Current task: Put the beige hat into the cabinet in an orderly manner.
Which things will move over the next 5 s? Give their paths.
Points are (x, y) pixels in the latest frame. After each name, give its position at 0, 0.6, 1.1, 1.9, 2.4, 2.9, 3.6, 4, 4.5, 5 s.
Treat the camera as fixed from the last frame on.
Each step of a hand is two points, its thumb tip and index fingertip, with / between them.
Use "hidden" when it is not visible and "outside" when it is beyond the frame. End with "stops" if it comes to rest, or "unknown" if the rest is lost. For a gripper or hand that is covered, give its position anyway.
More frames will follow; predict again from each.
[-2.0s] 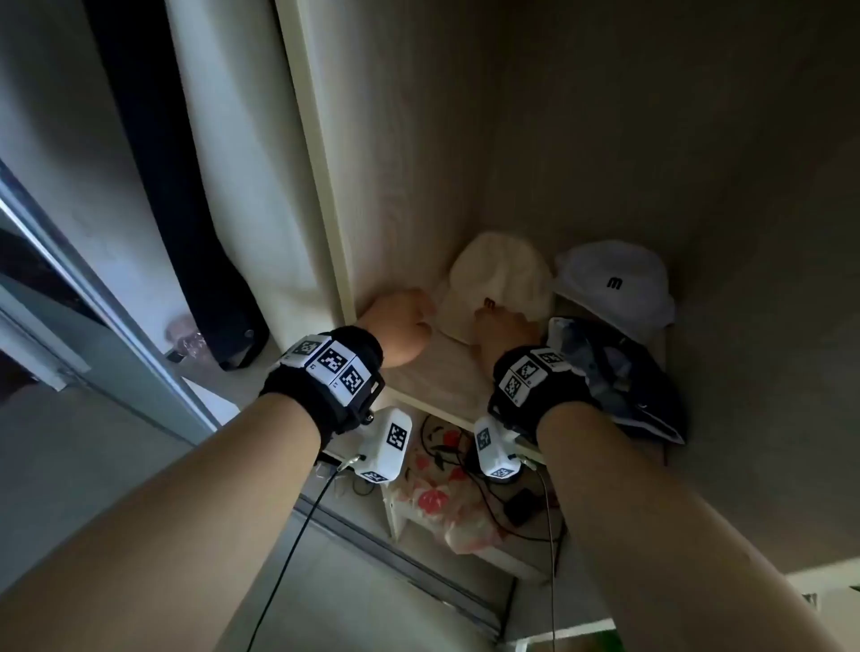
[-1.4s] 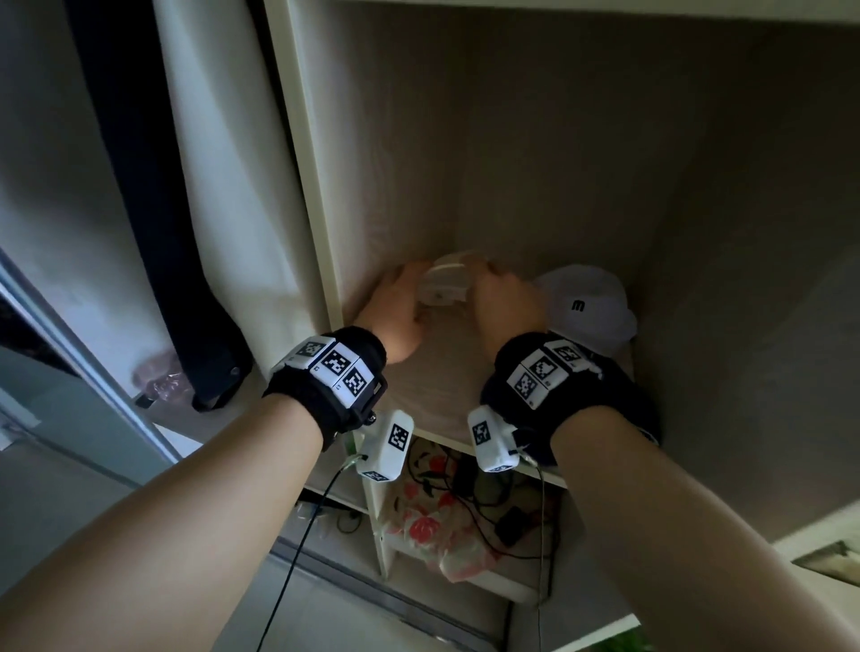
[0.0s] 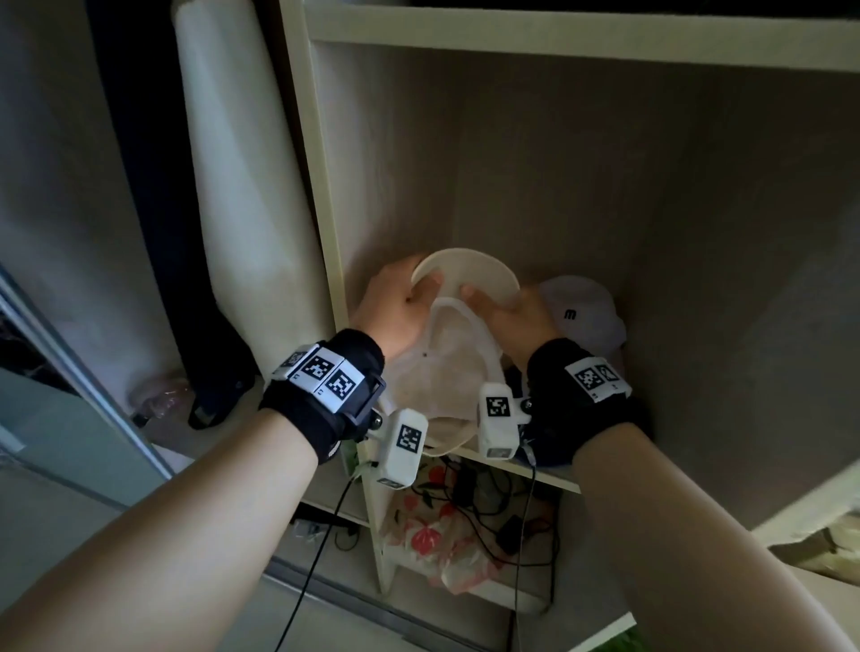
beige cap with red m: (450, 347) (458, 320) (462, 279) (458, 292) (471, 299) (481, 313) (485, 307) (468, 307) (461, 294) (461, 284)
left hand: (433, 270)/(437, 270) (430, 290)/(433, 258) (426, 284)/(440, 270) (426, 240)/(432, 256) (442, 257)/(478, 292) (461, 273)/(457, 286) (481, 275)/(494, 280) (496, 275)/(507, 297) (433, 283)/(416, 251) (430, 293)/(448, 292)
right hand: (460, 289)/(473, 306) (491, 271)/(482, 240) (489, 332)/(479, 266) (523, 257)/(497, 273) (495, 292)/(469, 308) (513, 284)/(494, 285) (526, 311)/(527, 309) (457, 348)/(475, 281) (520, 300)/(505, 291) (504, 276)/(496, 273)

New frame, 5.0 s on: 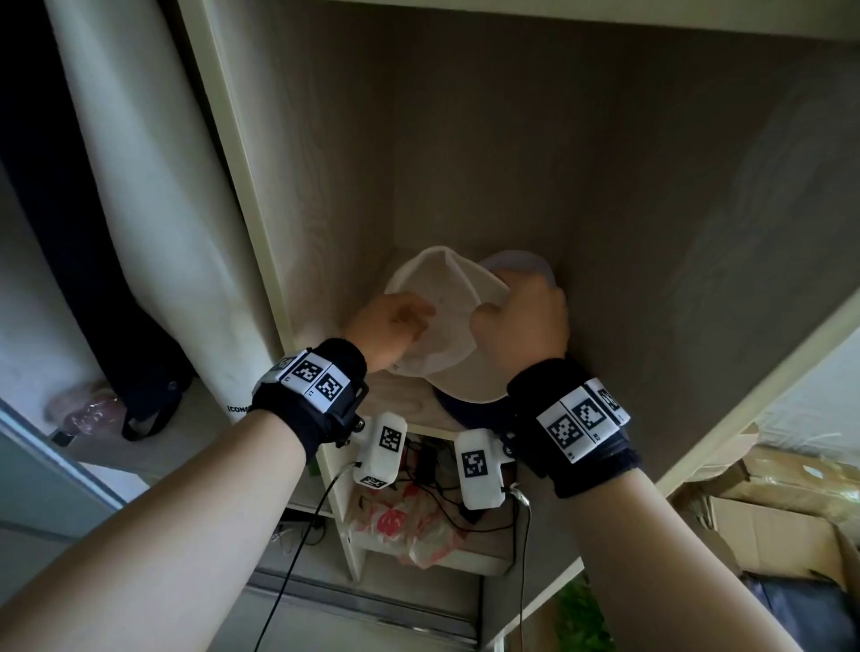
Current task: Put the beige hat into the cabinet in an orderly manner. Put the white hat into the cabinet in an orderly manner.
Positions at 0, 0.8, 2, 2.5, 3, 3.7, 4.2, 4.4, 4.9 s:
beige cap with red m: (446, 316) (429, 290) (486, 252) (495, 316) (487, 308) (390, 321) stops
white cap with black m: (521, 263) (521, 263) (521, 263) (521, 263) (521, 263) (521, 263) (536, 307) (532, 304) (490, 242)
left hand: (412, 324)/(432, 321) (411, 281)/(426, 274) (411, 275)/(425, 278) (437, 332)/(436, 327) (428, 349)/(427, 349) (390, 350)/(396, 337) (429, 398)/(455, 399) (434, 419)/(451, 411) (406, 361)/(405, 334)
right hand: (493, 308)/(484, 304) (471, 293)/(454, 275) (510, 299)/(512, 266) (512, 340)/(515, 341) (477, 343)/(492, 337) (495, 357)/(509, 338) (500, 343)/(512, 340) (492, 342)/(510, 322) (493, 274)/(489, 232)

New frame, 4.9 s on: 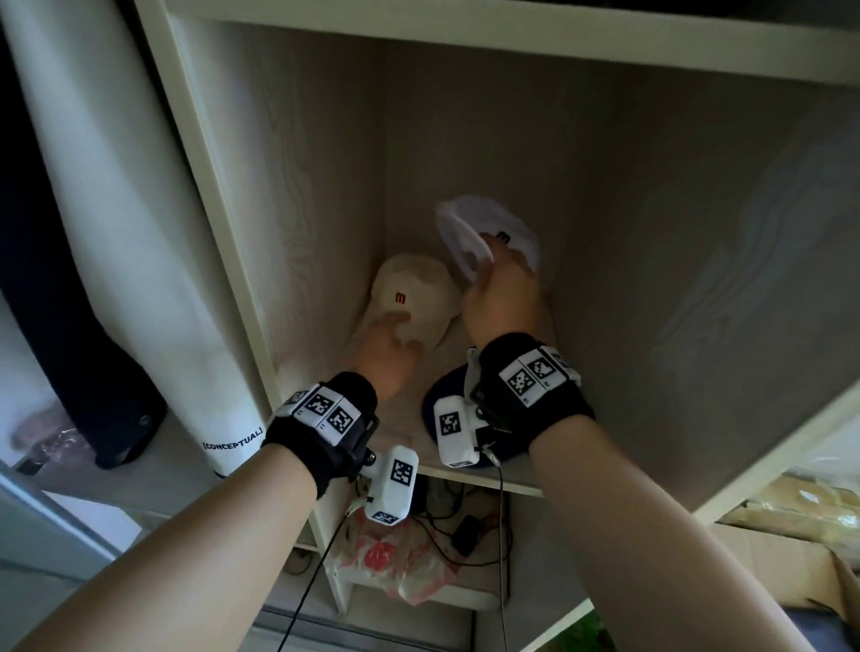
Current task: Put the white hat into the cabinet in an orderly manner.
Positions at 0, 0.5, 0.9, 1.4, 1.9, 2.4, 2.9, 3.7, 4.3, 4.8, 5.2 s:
white cap with black m: (488, 239) (444, 291) (444, 335) (452, 327) (457, 318) (456, 317) (455, 299) (460, 306) (484, 253) (491, 277) (497, 296)
left hand: (416, 349)/(414, 327) (424, 260)/(400, 255) (435, 286)/(418, 274) (429, 301)/(431, 267) (444, 288)/(432, 279) (430, 294)/(415, 293) (476, 305)/(433, 272) (429, 277)/(449, 285) (440, 285)/(455, 275) (428, 256)/(457, 282) (467, 267)/(483, 277)
right hand: (490, 269)/(486, 235) (451, 246)/(466, 233) (462, 307)/(467, 291) (463, 294)/(467, 266) (484, 280)/(489, 294) (472, 303)/(495, 229) (453, 330)/(469, 274) (449, 364)/(439, 282) (513, 340)/(497, 339) (510, 292)/(480, 315) (496, 327)/(483, 342)

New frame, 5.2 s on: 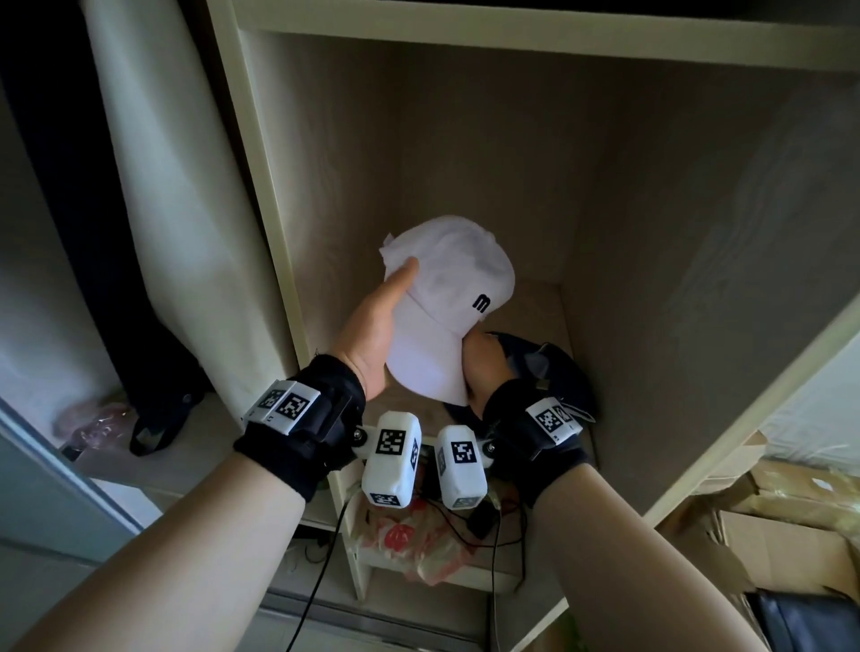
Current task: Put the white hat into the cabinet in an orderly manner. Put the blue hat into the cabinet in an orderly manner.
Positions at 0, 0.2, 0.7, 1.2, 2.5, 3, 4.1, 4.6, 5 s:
white cap with black m: (445, 300) (438, 307) (450, 316) (428, 313) (442, 271) (437, 285) (501, 298) (461, 323) (445, 325)
blue cap with white m: (540, 376) (540, 376) (540, 376) (540, 376) (540, 376) (540, 376) (487, 412) (443, 457) (383, 487)
left hand: (416, 267)/(437, 276) (417, 271)/(442, 280) (390, 262)/(426, 286) (383, 255)/(422, 264) (387, 229)/(450, 250) (355, 232)/(410, 250) (460, 411)/(446, 382) (387, 401)/(410, 393) (328, 418)/(361, 399)
right hand: (458, 325)/(444, 343) (455, 336)/(447, 343) (506, 291)/(480, 287) (484, 307)/(461, 317) (480, 290)/(457, 301) (474, 331)/(453, 334) (515, 309)/(534, 300) (426, 360)/(482, 316) (406, 350)/(494, 302)

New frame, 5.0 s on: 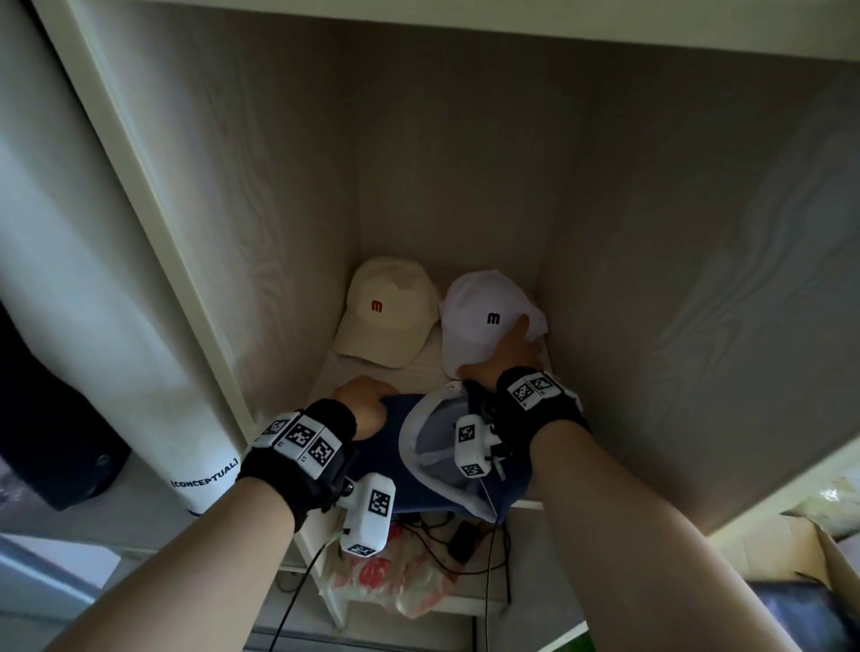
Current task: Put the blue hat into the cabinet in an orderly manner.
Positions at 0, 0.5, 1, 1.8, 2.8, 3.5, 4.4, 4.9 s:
white cap with black m: (488, 320) (478, 317) (487, 314) (542, 300) stops
blue cap with white m: (441, 452) (417, 471) (424, 441) (439, 384) (437, 349) (464, 327) (449, 323) (447, 350)
left hand: (366, 412)/(393, 397) (349, 415)/(351, 409) (347, 396)/(354, 403) (394, 321)/(418, 317) (419, 307)/(435, 307) (436, 306)/(452, 281) (413, 295)/(422, 308) (439, 318)/(450, 325)
right hand: (436, 353)/(512, 313) (441, 374)/(495, 324) (468, 354)/(503, 339) (432, 364)/(437, 341) (447, 324)/(441, 316) (514, 327)/(490, 326) (503, 317)/(481, 321) (464, 309)/(455, 336)

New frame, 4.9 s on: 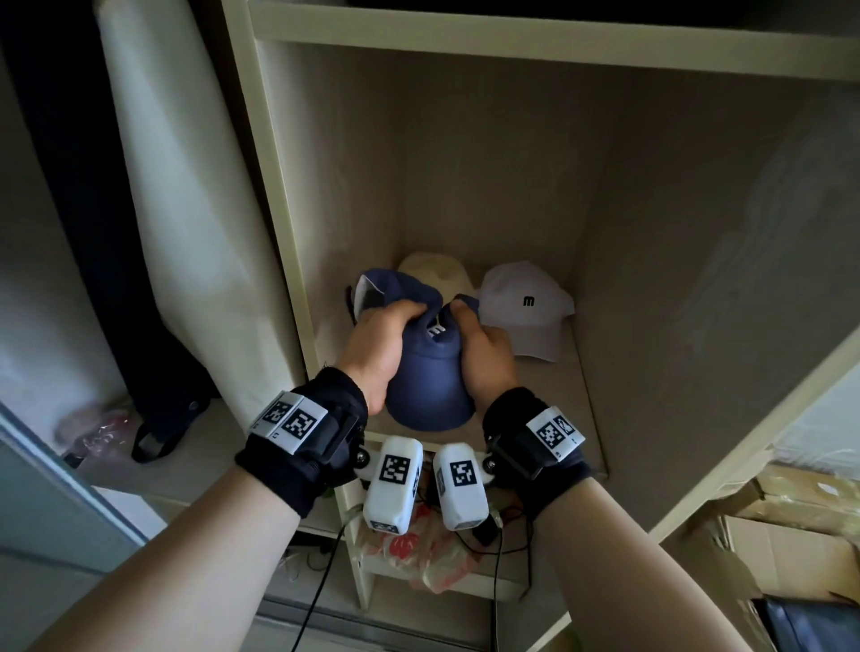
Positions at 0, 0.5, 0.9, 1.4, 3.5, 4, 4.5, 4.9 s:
blue cap with white m: (425, 347) (430, 325) (422, 340) (414, 328) (461, 348) (461, 336) (460, 326) (458, 327)
left hand: (424, 308)/(437, 315) (390, 262)/(417, 292) (396, 279)/(425, 305) (375, 253)/(393, 284) (428, 292)/(454, 285) unknown
right hand: (452, 298)/(445, 325) (499, 284)/(472, 323) (470, 288)/(444, 304) (481, 295)/(441, 304) (535, 291)/(492, 301) unknown

